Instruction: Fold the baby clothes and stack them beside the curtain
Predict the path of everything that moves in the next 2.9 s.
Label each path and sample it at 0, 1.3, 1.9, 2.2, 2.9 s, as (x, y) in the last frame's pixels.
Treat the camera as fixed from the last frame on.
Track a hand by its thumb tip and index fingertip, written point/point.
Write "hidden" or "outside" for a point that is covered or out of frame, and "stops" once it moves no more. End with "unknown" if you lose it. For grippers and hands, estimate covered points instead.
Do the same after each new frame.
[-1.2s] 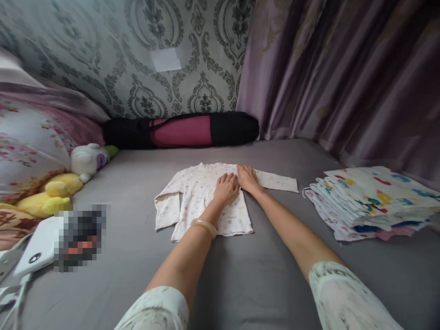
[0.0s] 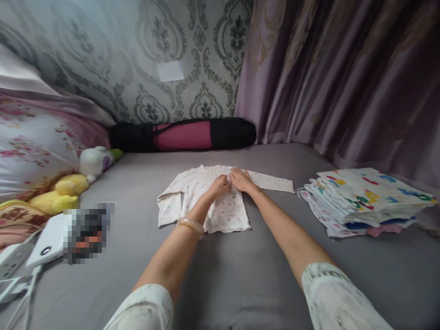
left hand: (230, 181)/(231, 178) (147, 191)/(152, 183) (130, 192)/(130, 190) (137, 194)/(134, 192) (126, 191)/(127, 187)
right hand: (231, 174)/(230, 170) (187, 181)/(190, 174) (186, 182)/(188, 174) (185, 182)/(187, 173) (181, 180)/(184, 172)

